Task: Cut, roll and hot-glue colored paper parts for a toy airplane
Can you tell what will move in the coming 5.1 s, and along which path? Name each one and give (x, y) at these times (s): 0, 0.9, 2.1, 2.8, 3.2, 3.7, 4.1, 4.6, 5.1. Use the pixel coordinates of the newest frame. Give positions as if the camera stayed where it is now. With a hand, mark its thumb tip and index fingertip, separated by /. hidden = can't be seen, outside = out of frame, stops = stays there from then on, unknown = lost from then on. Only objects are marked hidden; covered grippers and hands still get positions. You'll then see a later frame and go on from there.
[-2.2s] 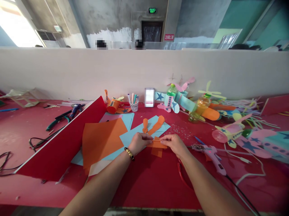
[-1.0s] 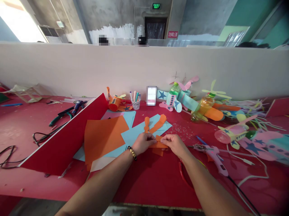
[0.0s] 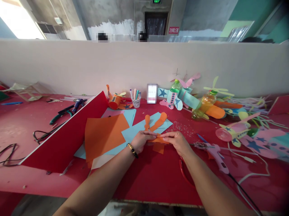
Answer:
left hand: (157, 137)/(156, 135) (157, 138)/(157, 140) (157, 141)/(158, 139) (158, 140)/(158, 139) (158, 141)/(158, 140) (157, 140)/(158, 140) (157, 143)/(157, 140) (157, 144)/(157, 142) (156, 148)/(156, 144)
right hand: (163, 138)/(161, 135) (161, 138)/(159, 138) (161, 141)/(160, 138) (160, 140)/(159, 138) (161, 141)/(159, 139) (160, 140)/(159, 138) (161, 143)/(159, 140) (162, 142)/(159, 141) (161, 143)/(161, 142)

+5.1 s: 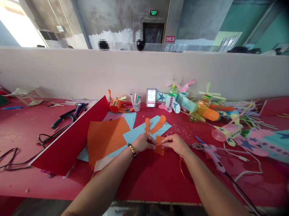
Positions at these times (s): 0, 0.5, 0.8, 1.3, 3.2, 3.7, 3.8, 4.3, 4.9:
small orange paper piece (tube): (158, 144) (159, 143) (160, 141) (170, 142) (181, 134) stops
pink hot glue gun: (211, 152) (211, 152) (211, 152) hidden (211, 149) (212, 134) (206, 133) (200, 131) (197, 130)
left hand: (157, 149)/(157, 146) (156, 148)/(156, 145) (159, 147)/(157, 145) (172, 147)/(169, 142) (179, 136)/(180, 140) unknown
right hand: (162, 144)/(161, 143) (161, 145)/(161, 143) (163, 144)/(164, 142) (175, 142)/(176, 140) (214, 159)/(217, 161) (206, 141)/(203, 140) (202, 138)/(199, 140) (196, 134)/(196, 140) (194, 131)/(195, 138)

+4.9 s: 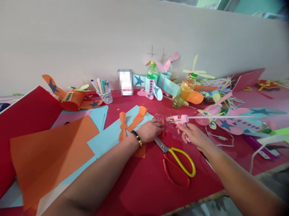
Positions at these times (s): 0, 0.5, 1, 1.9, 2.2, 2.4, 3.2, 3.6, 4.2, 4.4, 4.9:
pink hot glue gun: (182, 121) (182, 121) (181, 121) (183, 128) (184, 131) (185, 134) (202, 138) (213, 144) (213, 142) (216, 141) (225, 145)
right hand: (179, 124)/(179, 130) (178, 124)/(178, 130) (178, 125)/(180, 133) (180, 133)/(183, 139) (181, 136)/(184, 142) (182, 140)/(187, 148) (201, 142)/(197, 149) (216, 146)/(203, 148) (211, 147)/(208, 154) (210, 148)/(211, 151) (219, 150)/(221, 157)

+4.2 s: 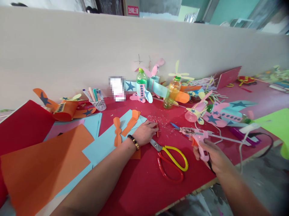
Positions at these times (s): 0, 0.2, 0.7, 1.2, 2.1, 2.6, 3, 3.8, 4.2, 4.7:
small orange paper piece (tube): (157, 129) (157, 129) (157, 129) (157, 130) (153, 129) (144, 139) (138, 150) (134, 153) (132, 150) (131, 148)
pink hot glue gun: (199, 136) (202, 135) (211, 138) (215, 139) (218, 138) (199, 131) (186, 138) (182, 144) stops
blue pen: (177, 127) (177, 127) (177, 127) (177, 127) (177, 127) (177, 127) (175, 126) (173, 125) (140, 95) (88, 93)
left hand: (156, 132)/(158, 132) (155, 131)/(158, 133) (156, 130)/(159, 130) (158, 129)/(158, 130) (156, 125)/(153, 128) (146, 134)/(144, 135) (139, 146)/(140, 146) (134, 149)/(137, 148) (131, 147)/(134, 145) (132, 144)/(133, 144)
right hand: (198, 141)/(197, 147) (198, 142)/(200, 144) (205, 143)/(207, 149) (205, 141)/(204, 145) (204, 138)/(204, 141) (190, 130)/(195, 138) (182, 136)/(190, 143) (176, 129)/(177, 129) (137, 91)/(141, 91) (86, 93)/(89, 93)

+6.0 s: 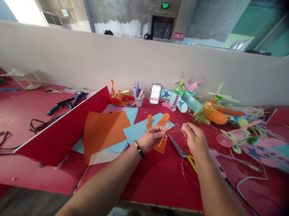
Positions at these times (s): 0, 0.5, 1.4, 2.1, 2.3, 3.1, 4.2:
small orange paper piece (tube): (164, 135) (168, 139) (162, 131) (161, 129) (161, 131) (176, 128) hidden
left hand: (165, 132)/(166, 132) (169, 136)/(170, 136) (163, 129)/(165, 127) (159, 125)/(160, 125) (158, 123)/(159, 124) (163, 145)/(158, 137) (160, 130)/(164, 129)
right hand: (184, 125)/(183, 133) (179, 129)/(176, 125) (175, 132)/(177, 140) (164, 138)/(168, 147) (164, 137)/(168, 148) (175, 131)/(180, 140) (190, 130)/(193, 138)

